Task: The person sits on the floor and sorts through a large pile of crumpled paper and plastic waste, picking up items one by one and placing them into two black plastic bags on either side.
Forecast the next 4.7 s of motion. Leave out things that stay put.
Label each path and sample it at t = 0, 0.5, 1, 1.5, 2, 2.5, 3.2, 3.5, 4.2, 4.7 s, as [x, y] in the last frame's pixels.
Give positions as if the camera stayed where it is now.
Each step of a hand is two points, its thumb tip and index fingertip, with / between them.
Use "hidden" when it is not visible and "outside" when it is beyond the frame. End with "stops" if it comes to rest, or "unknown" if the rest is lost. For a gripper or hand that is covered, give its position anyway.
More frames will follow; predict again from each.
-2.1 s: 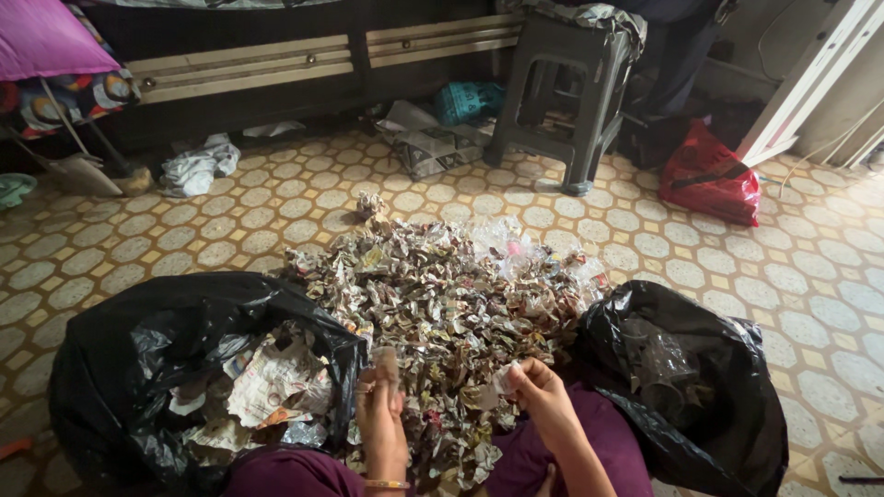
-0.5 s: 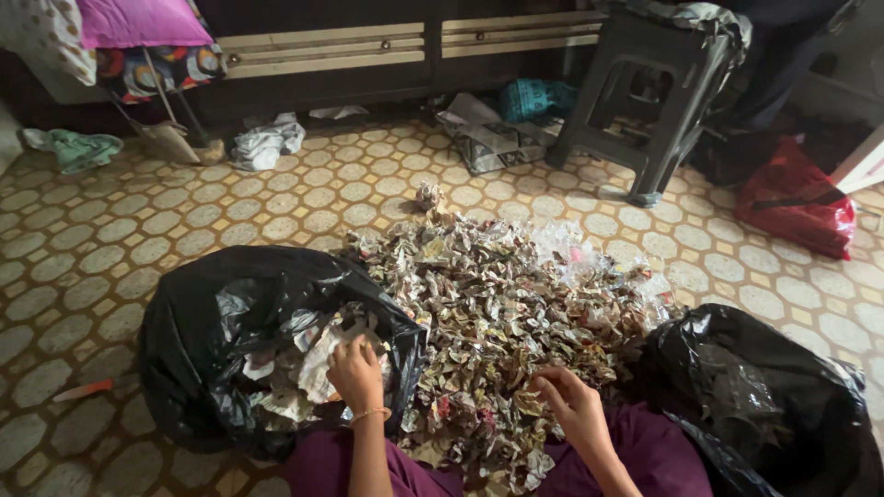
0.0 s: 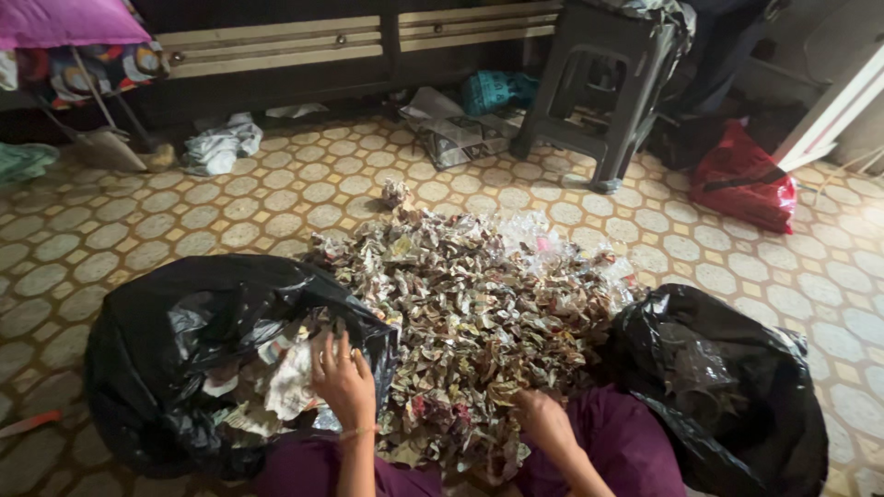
newspaper piece with yellow and blue print: [511, 396] [482, 388] [470, 389] [495, 387] [511, 403] [501, 380] [488, 382] [503, 389] [512, 427] [527, 427]
left hand: [358, 352]/[345, 336] [488, 399]/[475, 371] [455, 380]/[461, 378] [459, 382]/[463, 380] [474, 394]/[478, 391] [511, 391]/[509, 394] [459, 380]/[448, 400] [496, 385]/[480, 398] [534, 388]/[519, 357] [527, 376]/[523, 378]
right hand: [516, 411]/[516, 399] [504, 393]/[506, 381] [491, 399]/[492, 398] [513, 410]/[518, 379] [560, 371]/[519, 367] [519, 387]/[523, 364] [589, 353]/[580, 341] [527, 375]/[526, 369] [530, 376]/[525, 375] [538, 384]/[533, 382]

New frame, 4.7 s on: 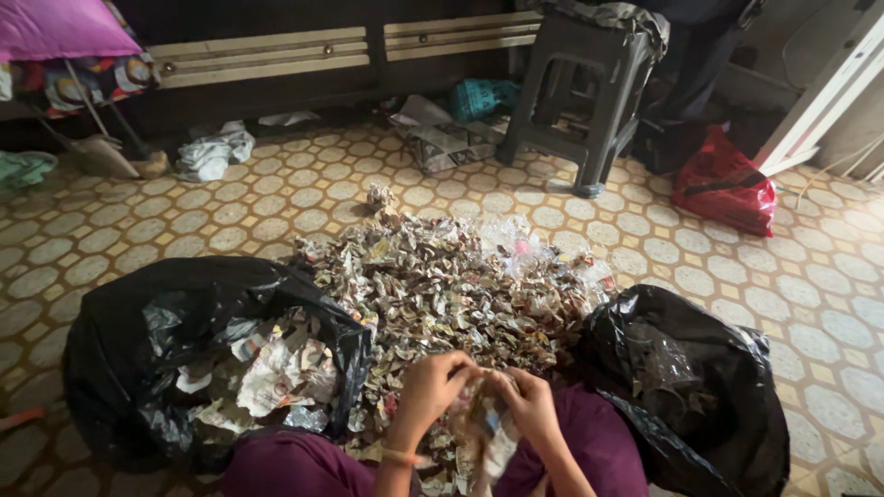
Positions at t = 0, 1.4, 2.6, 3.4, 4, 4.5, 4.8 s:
newspaper piece with yellow and blue print: [482, 421] [276, 349] [295, 347] stops
white paper piece with green and red print: hidden hidden hidden [390, 288] [450, 349] [441, 369] [446, 377]
left hand: [480, 370]/[478, 373] [315, 358]/[289, 344] [380, 307]/[381, 299] [393, 314]/[398, 313] [408, 350]/[404, 343] [435, 366]/[434, 364] [442, 374]/[444, 371]
right hand: [496, 379]/[492, 378] [496, 356]/[498, 375] [410, 268]/[418, 256] [415, 291]/[402, 279] [459, 361]/[459, 347] [468, 386]/[449, 375] [457, 387]/[452, 390]

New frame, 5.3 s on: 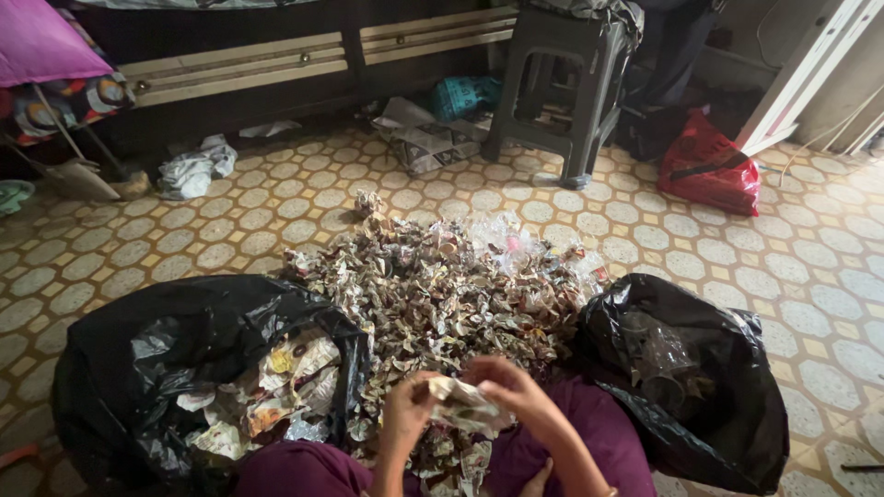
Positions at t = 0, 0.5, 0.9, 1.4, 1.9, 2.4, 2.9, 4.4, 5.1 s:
white paper piece with green and red print: [466, 406] [457, 405] [439, 378] [432, 383] [307, 353] [290, 359] [293, 367] stops
clear plastic cup: hidden hidden hidden hidden hidden hidden hidden [459, 351] [709, 371]
left hand: [442, 391]/[442, 379] [450, 388]/[448, 387] [415, 371]/[420, 375] [400, 384]/[403, 380] [287, 357]/[239, 360] [334, 336]/[319, 329] [351, 325]/[351, 322] [462, 364]/[434, 337] [511, 396]/[500, 373]
right hand: [487, 382]/[481, 374] [470, 408]/[472, 405] [480, 384]/[472, 387] [492, 364]/[472, 360] [519, 362]/[504, 360] [413, 319]/[413, 317] [397, 276]/[395, 270] [494, 366]/[484, 359] [716, 365]/[723, 360]

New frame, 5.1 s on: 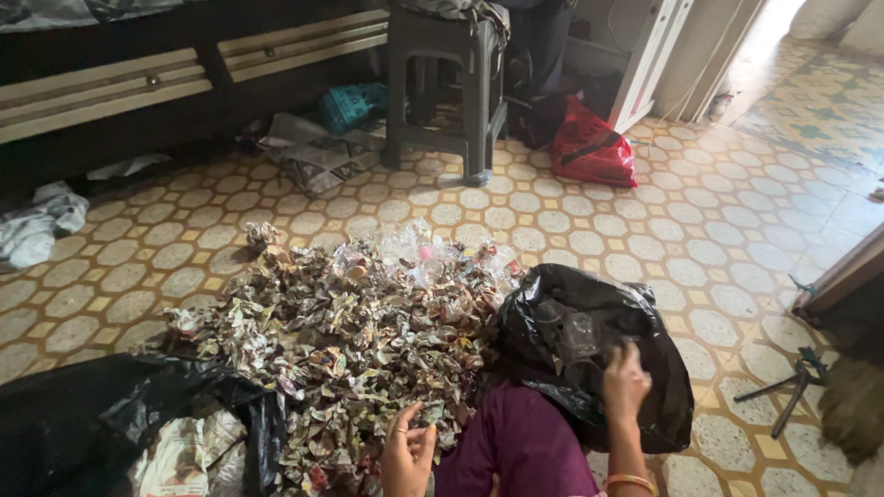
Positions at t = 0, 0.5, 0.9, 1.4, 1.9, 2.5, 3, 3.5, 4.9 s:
large orange-printed newspaper sheet: hidden hidden hidden [488, 317] [470, 326] [389, 357] [340, 407] [326, 433] [414, 435]
left hand: [431, 427]/[417, 403] [398, 419]/[395, 406] [439, 363]/[435, 356] [469, 299]/[476, 278] [437, 334]/[448, 327] [369, 399]/[355, 398] [303, 423]/[294, 413] [245, 447]/[237, 439] [383, 480]/[359, 415]
right hand: [617, 344]/[621, 337] [582, 335]/[603, 339] [490, 315]/[463, 315] [515, 313]/[498, 308] [508, 313]/[495, 314] [429, 374]/[424, 359] [396, 425]/[401, 405] [413, 416]/[410, 408] [459, 396]/[454, 383]

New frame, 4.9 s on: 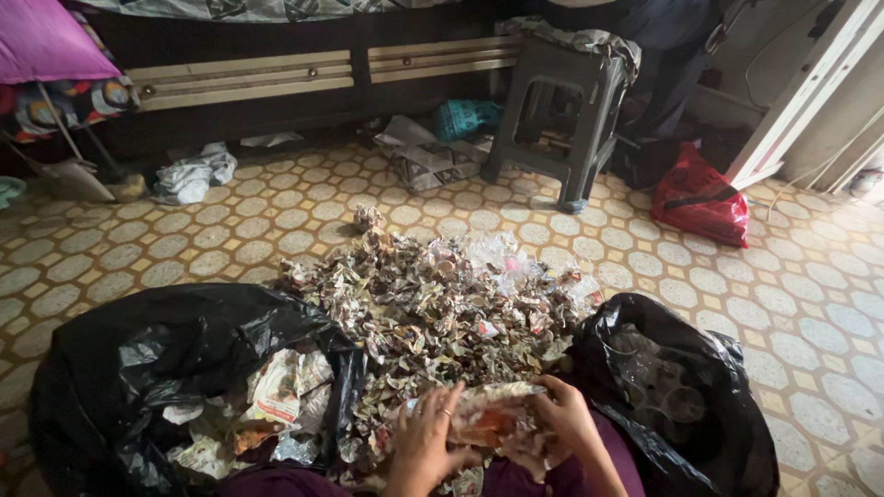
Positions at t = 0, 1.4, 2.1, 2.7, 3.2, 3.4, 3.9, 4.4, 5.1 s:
large orange-printed newspaper sheet: [495, 418] [447, 420] [492, 428] [511, 419] [472, 362] [486, 383] [433, 383] [474, 459] [292, 387]
left hand: [464, 447]/[454, 384] [350, 390]/[347, 398] [372, 408]/[367, 378] [499, 405]/[497, 377] [434, 373]/[442, 386] [442, 375]/[439, 406] [396, 374]/[408, 391] [442, 409]/[416, 360] [258, 382]/[238, 377]
right hand: [539, 396]/[535, 384] [570, 389]/[562, 387] [585, 375]/[588, 381] [563, 362]/[562, 368] [587, 362]/[550, 361] [505, 371]/[498, 377] [496, 381]/[504, 349] [472, 427]/[464, 403] [416, 371]/[416, 350]

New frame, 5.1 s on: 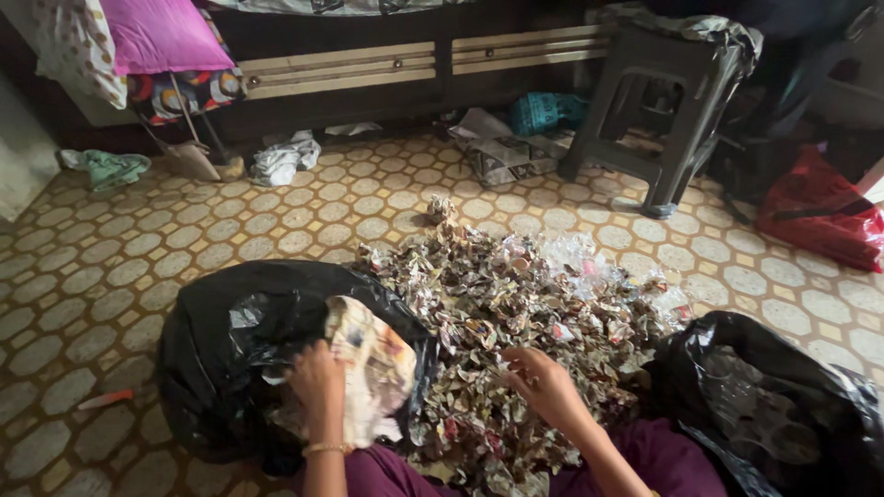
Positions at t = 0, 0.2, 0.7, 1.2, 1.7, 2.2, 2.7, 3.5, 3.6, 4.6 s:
large orange-printed newspaper sheet: [366, 370] [358, 364] [350, 370] [325, 370] [328, 384] stops
small crumpled paper with green patch: hidden hidden hidden hidden hidden hidden [533, 364] [509, 360] [540, 378] [557, 433]
left hand: [343, 362]/[326, 355] [327, 341]/[320, 320] [418, 380]/[396, 347] [359, 330]/[342, 315] [384, 358]/[376, 343] [458, 392]/[455, 386] [468, 366]/[455, 346] [520, 374]/[504, 363] [536, 392]/[524, 373] [553, 424]/[536, 397]
right hand: [503, 375]/[502, 353] [440, 358]/[439, 342] [399, 300]/[400, 280] [415, 301]/[410, 294] [506, 341]/[502, 329] [576, 336]/[579, 331] [535, 379]/[529, 357] [553, 382]/[555, 362] [551, 387]/[552, 364] [570, 414]/[570, 397]

